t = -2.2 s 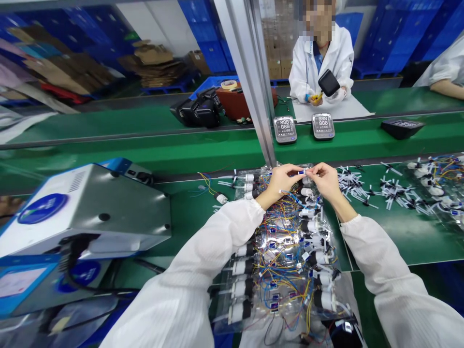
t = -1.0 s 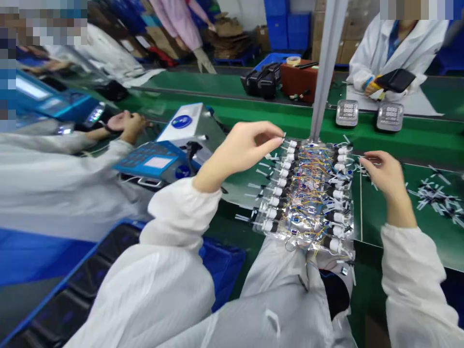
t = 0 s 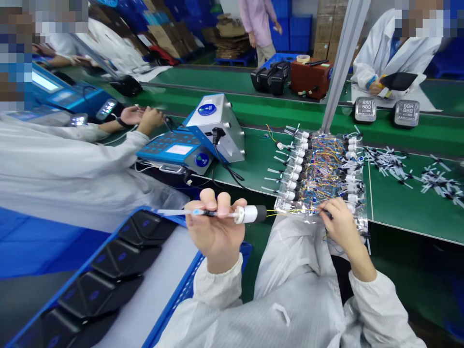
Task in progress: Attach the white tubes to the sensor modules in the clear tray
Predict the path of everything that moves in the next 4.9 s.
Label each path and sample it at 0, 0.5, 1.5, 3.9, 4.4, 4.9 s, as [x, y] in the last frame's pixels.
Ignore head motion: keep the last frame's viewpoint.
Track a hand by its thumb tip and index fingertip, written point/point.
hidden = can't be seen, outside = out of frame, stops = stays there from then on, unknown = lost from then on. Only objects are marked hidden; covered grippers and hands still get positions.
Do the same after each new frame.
white and black module with tubes and wires: [250, 214] [284, 203] [300, 207] [288, 201] [288, 201] hidden
white and black module with tubes and wires: [289, 195] [289, 195] [289, 195] hidden [273, 203] [287, 207]
left hand: [197, 211]/[206, 209] [277, 200]/[273, 200] [315, 208]/[310, 220] unknown
right hand: [321, 211]/[317, 209] [319, 216]/[315, 215] [334, 206]/[333, 206] [317, 197]/[315, 199] unknown

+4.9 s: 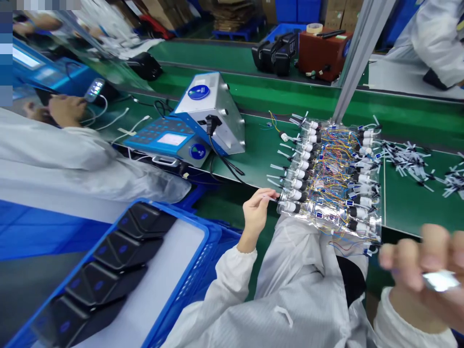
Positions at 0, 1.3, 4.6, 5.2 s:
white and black module with tubes and wires: [291, 206] [290, 206] [294, 196] [294, 196]
white and black module with tubes and wires: [297, 184] [297, 184] [295, 185] [294, 196]
left hand: [270, 196]/[274, 196] [291, 216]/[295, 212] [278, 188]/[279, 187] [291, 200]/[292, 198]
right hand: [437, 278]/[429, 244] [295, 215]/[295, 217] [401, 200]/[418, 193] [298, 202]/[296, 200]

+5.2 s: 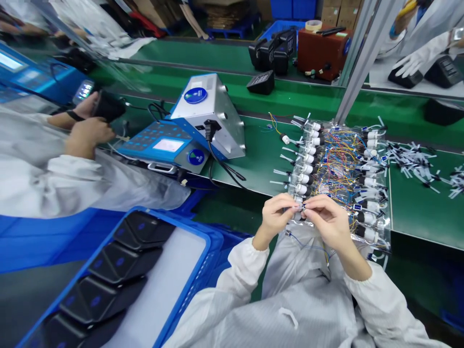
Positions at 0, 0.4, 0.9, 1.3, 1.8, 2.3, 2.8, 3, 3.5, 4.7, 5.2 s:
white and black module with tubes and wires: [299, 203] [300, 204] [301, 204] [300, 201] [300, 204] [301, 204] [303, 191] stops
white and black module with tubes and wires: [303, 179] [303, 179] [303, 179] [303, 179] [303, 179] [303, 179] [303, 179] [305, 179] [296, 190] [255, 166] [290, 183]
left hand: [298, 208]/[299, 207] [299, 210]/[301, 208] [299, 210]/[302, 208] [299, 210]/[302, 209] [301, 212]/[303, 211] [300, 213]/[304, 204] [280, 199]/[281, 194] [289, 189]/[287, 181] [281, 171]/[283, 169] [108, 115]/[146, 115] [253, 168]/[250, 162]
right hand: [306, 212]/[304, 210] [307, 212]/[306, 210] [305, 211]/[304, 212] [307, 213]/[306, 213] [306, 213]/[306, 214] [308, 210]/[306, 209] [310, 217]/[306, 216] [337, 212]/[333, 211] [343, 208]/[339, 201] [354, 193]/[360, 181] outside

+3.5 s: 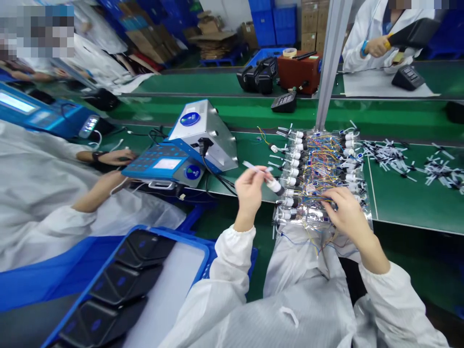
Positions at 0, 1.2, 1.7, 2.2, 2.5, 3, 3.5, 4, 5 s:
white and black module with tubes and wires: [276, 187] [226, 162] [267, 179] [289, 180] [286, 187] stops
left hand: [264, 173]/[267, 171] [127, 137]/[150, 135] [237, 172]/[236, 167] [275, 187]/[276, 184] [283, 191]/[284, 190] [284, 193]/[285, 194] [286, 193]/[286, 194] [285, 196]/[287, 195] [276, 193]/[277, 187]
right hand: [325, 202]/[320, 195] [322, 183]/[327, 173] [432, 171]/[449, 171] [391, 189]/[384, 178] [285, 203]/[289, 199] [287, 192]/[287, 194] [289, 194]/[287, 195] [289, 196]/[285, 197] [294, 195]/[292, 195]

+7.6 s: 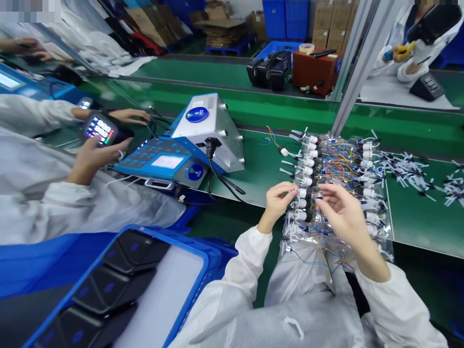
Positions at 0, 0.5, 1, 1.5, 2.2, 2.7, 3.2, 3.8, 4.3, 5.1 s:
white and black module with tubes and wires: [302, 193] [303, 193] [304, 193] [304, 197] [304, 195] [304, 194] [304, 194] [305, 182] stops
white and black module with tubes and wires: [307, 171] [307, 171] [307, 171] [307, 171] [307, 171] [307, 171] [307, 171] [307, 171] [302, 169] [299, 91]
left hand: [296, 192]/[297, 191] [300, 198]/[302, 198] [301, 199]/[302, 198] [304, 199]/[305, 198] [304, 201]/[307, 201] [305, 203]/[306, 201] [306, 204]/[306, 204] [286, 181]/[284, 179] [283, 157]/[286, 154] unknown
right hand: [319, 200]/[316, 191] [306, 200]/[304, 200] [307, 200]/[305, 202] [311, 201]/[310, 202] [309, 202]/[308, 204] [309, 202]/[308, 204] [308, 204]/[309, 206] [317, 199]/[312, 197] [359, 197]/[354, 194] [332, 194]/[304, 183]

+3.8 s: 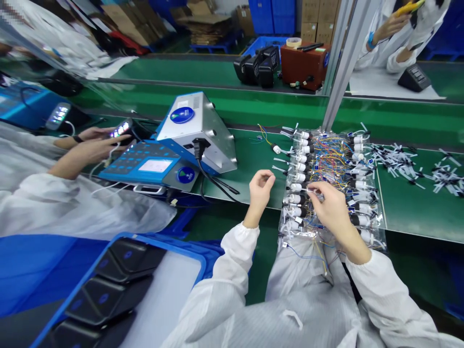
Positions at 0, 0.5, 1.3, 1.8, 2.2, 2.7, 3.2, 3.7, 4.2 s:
white and black module with tubes and wires: [301, 167] [293, 165] [277, 81] [238, 107] [298, 165] [300, 168] [299, 167] [299, 171] [301, 171]
left hand: [278, 178]/[277, 176] [271, 153]/[275, 151] unknown
right hand: [310, 194]/[305, 192] [349, 189]/[345, 186] [319, 186]/[294, 177] [357, 200]/[353, 205] [445, 184]/[462, 176] [405, 163]/[411, 150] [305, 172]/[303, 172] [302, 175]/[302, 173] [302, 177]/[301, 178]

